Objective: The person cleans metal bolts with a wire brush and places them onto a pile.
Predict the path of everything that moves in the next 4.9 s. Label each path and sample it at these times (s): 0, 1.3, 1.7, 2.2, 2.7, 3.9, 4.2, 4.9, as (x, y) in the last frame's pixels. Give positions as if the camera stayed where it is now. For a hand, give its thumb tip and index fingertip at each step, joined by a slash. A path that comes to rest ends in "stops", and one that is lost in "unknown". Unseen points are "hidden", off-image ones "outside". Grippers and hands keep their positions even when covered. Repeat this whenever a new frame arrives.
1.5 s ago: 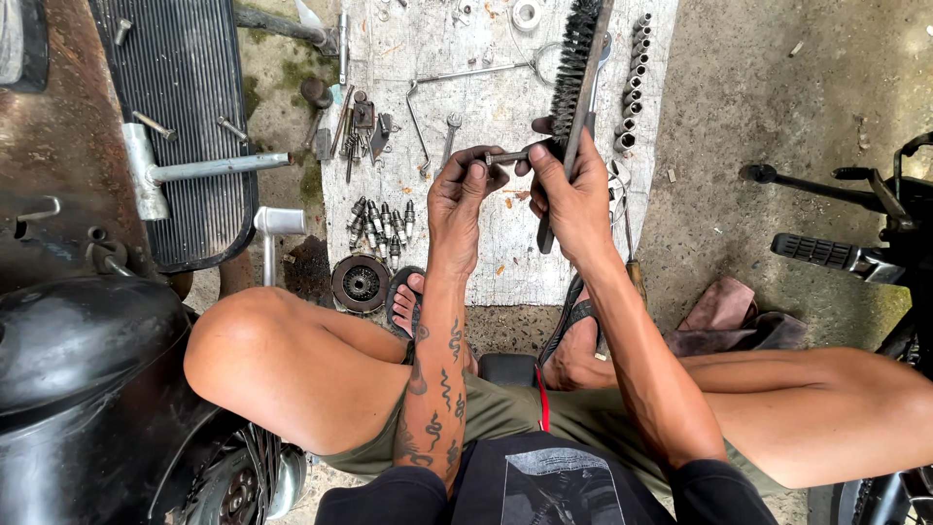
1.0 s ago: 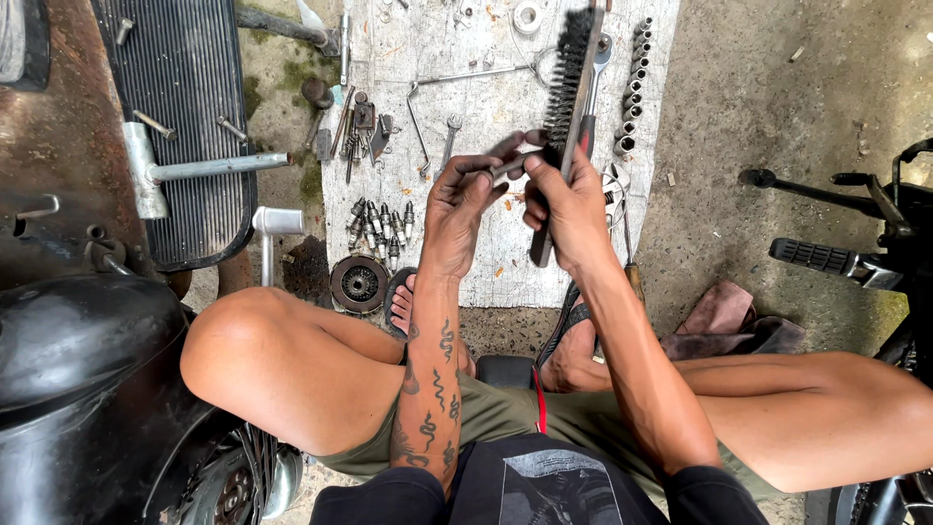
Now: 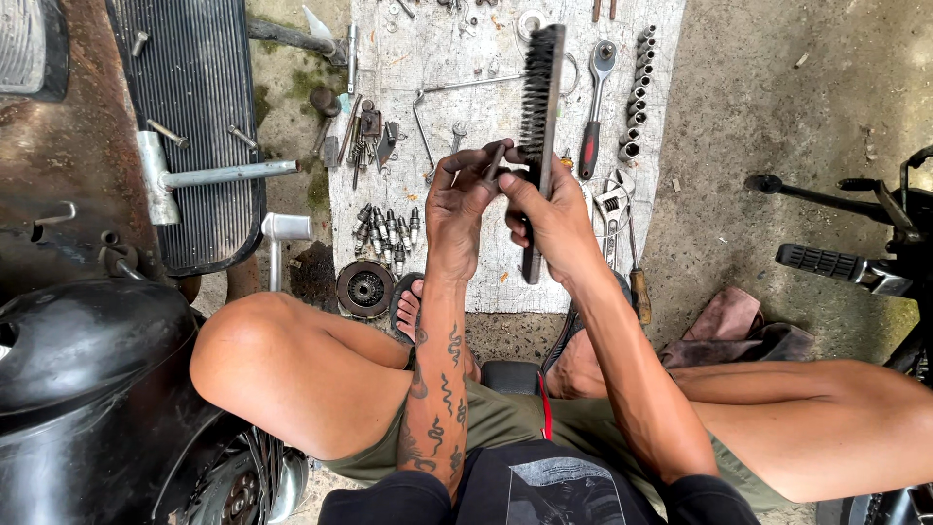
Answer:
wire brush: (541, 143) (538, 240) (535, 238) (539, 220) (543, 186) (567, 139) (568, 109) (588, 122)
short hollow metal bolt: (471, 23) (471, 23) (471, 23) (471, 23) hidden (505, 152) (532, 156) (558, 150)
left hand: (495, 187)/(484, 155) (359, 174)/(392, 172) (441, 192)/(449, 190) (465, 109)/(468, 108) (478, 35)/(471, 23) (508, 153)/(505, 141) (531, 157)/(527, 145) (557, 170)/(560, 141)
right hand: (504, 175)/(510, 156) (538, 245)/(543, 220) (531, 245)/(542, 220) (534, 227)/(546, 202) (539, 191)/(553, 170) (566, 174)/(559, 144) (564, 166)/(568, 119) (564, 165)/(583, 128)

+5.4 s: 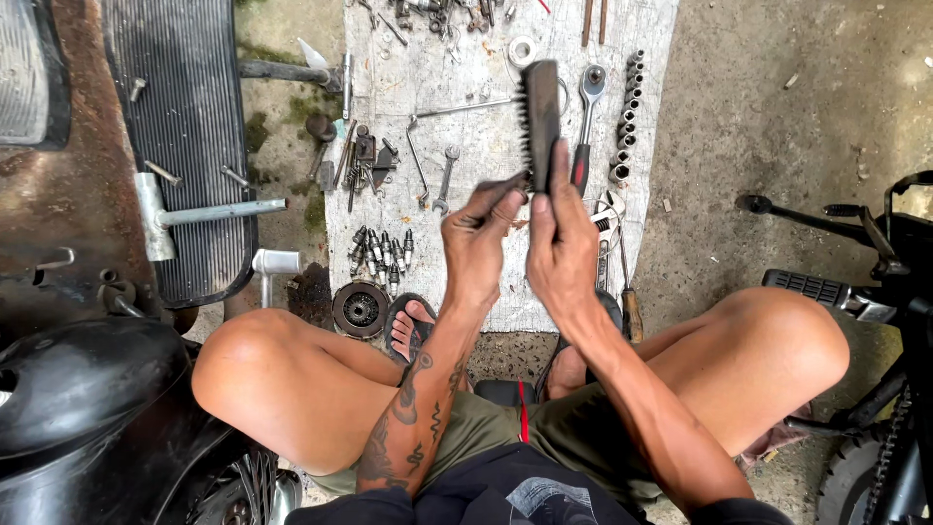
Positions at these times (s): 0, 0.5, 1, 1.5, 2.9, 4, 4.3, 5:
wire brush: (542, 157) (535, 158) (544, 165) (542, 166) (536, 171) (516, 181) (532, 166) (540, 158)
short hollow metal bolt: (523, 185) (523, 193) (523, 201) (521, 202) (520, 211) (501, 208) (519, 218) (517, 203)
left hand: (523, 195)/(525, 177) (515, 193)/(520, 189) (520, 197)/(521, 188) (521, 203)/(518, 191) (515, 208)/(517, 187) (495, 201)/(504, 185) (505, 205)/(511, 187) (511, 206)/(521, 190)
right hand: (541, 204)/(554, 151) (533, 205)/(552, 154) (555, 213)/(565, 161) (546, 214)/(562, 160) (542, 226)/(559, 170) (531, 240)/(534, 187) (533, 235)/(547, 182) (555, 223)/(571, 163)

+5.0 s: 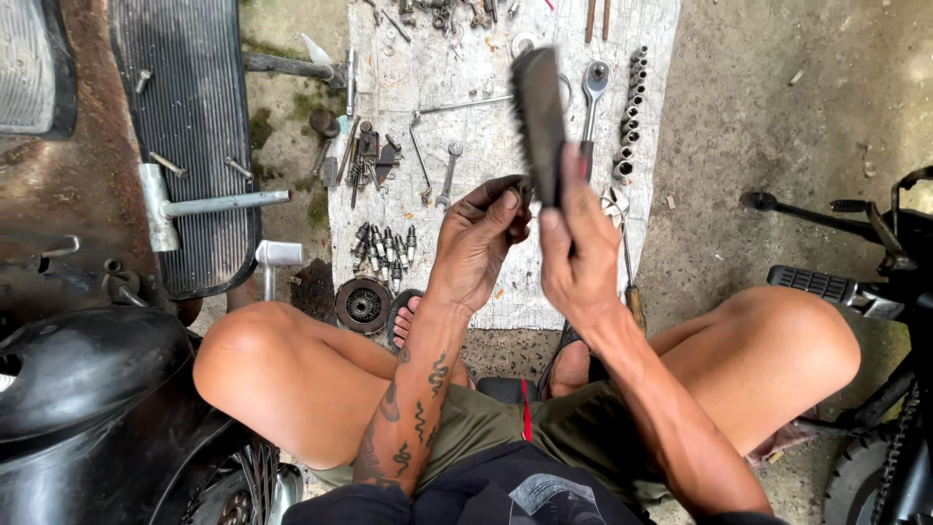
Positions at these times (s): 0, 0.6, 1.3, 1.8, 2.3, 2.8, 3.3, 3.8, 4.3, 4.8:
wire brush: (545, 143) (533, 149) (557, 190) (568, 186) (562, 182) (530, 162) (522, 145) (515, 161) (531, 150) (527, 158)
short hollow metal bolt: (522, 191) (515, 186) (511, 176) (538, 192) (534, 180) (515, 181) (514, 178) (505, 180) (524, 190) (508, 184)
left hand: (516, 194)/(526, 179) (504, 188)/(514, 173) (515, 180)/(507, 166) (531, 195)/(537, 175) (534, 193)/(539, 167) (511, 184)/(513, 169) (507, 185)/(509, 174) (508, 186)/(508, 179) (514, 192)/(515, 185) (500, 186)/(508, 176)
right hand: (560, 209)/(577, 148) (558, 201)/(567, 142) (540, 197)/(543, 191) (543, 190)/(552, 186) (537, 193)/(544, 185) (543, 199)/(559, 146) (529, 194)/(533, 144) (521, 210)/(529, 157) (532, 203)/(538, 153) (541, 209)/(552, 155)

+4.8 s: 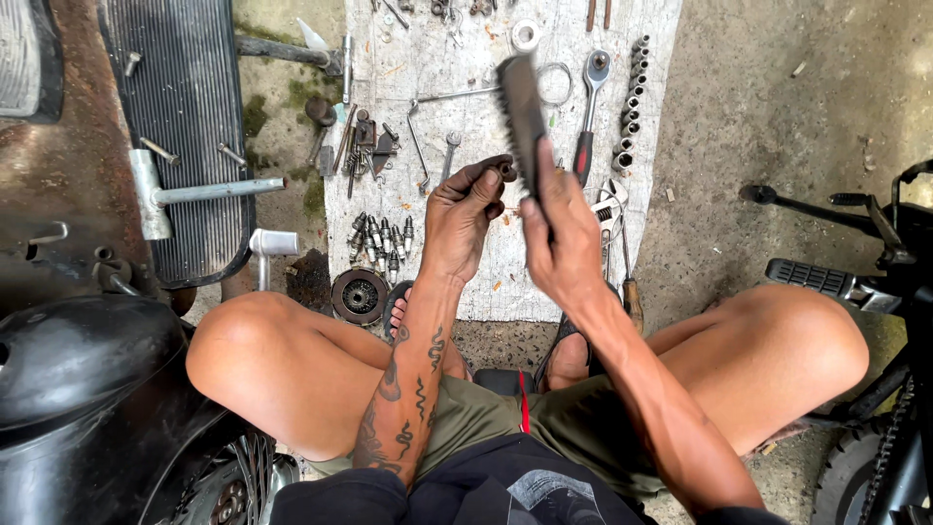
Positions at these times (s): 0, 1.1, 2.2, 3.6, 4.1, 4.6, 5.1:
wire brush: (526, 143) (542, 153) (549, 143) (525, 133) (509, 159) (528, 135) (545, 142)
short hollow metal bolt: (506, 171) (517, 180) (518, 171) (509, 176) (486, 166) (513, 168) (520, 177)
left hand: (498, 173)/(506, 162) (501, 172)/(514, 183) (511, 174)/(517, 157) (498, 174)/(504, 168) (480, 164)/(489, 160) (504, 173)/(503, 156) (508, 175)/(511, 168)
right hand: (540, 195)/(551, 140) (517, 192)/(526, 173) (534, 200)/(562, 134) (523, 197)/(541, 134) (518, 206)/(528, 147) (521, 192)/(543, 121) (522, 192)/(533, 176)

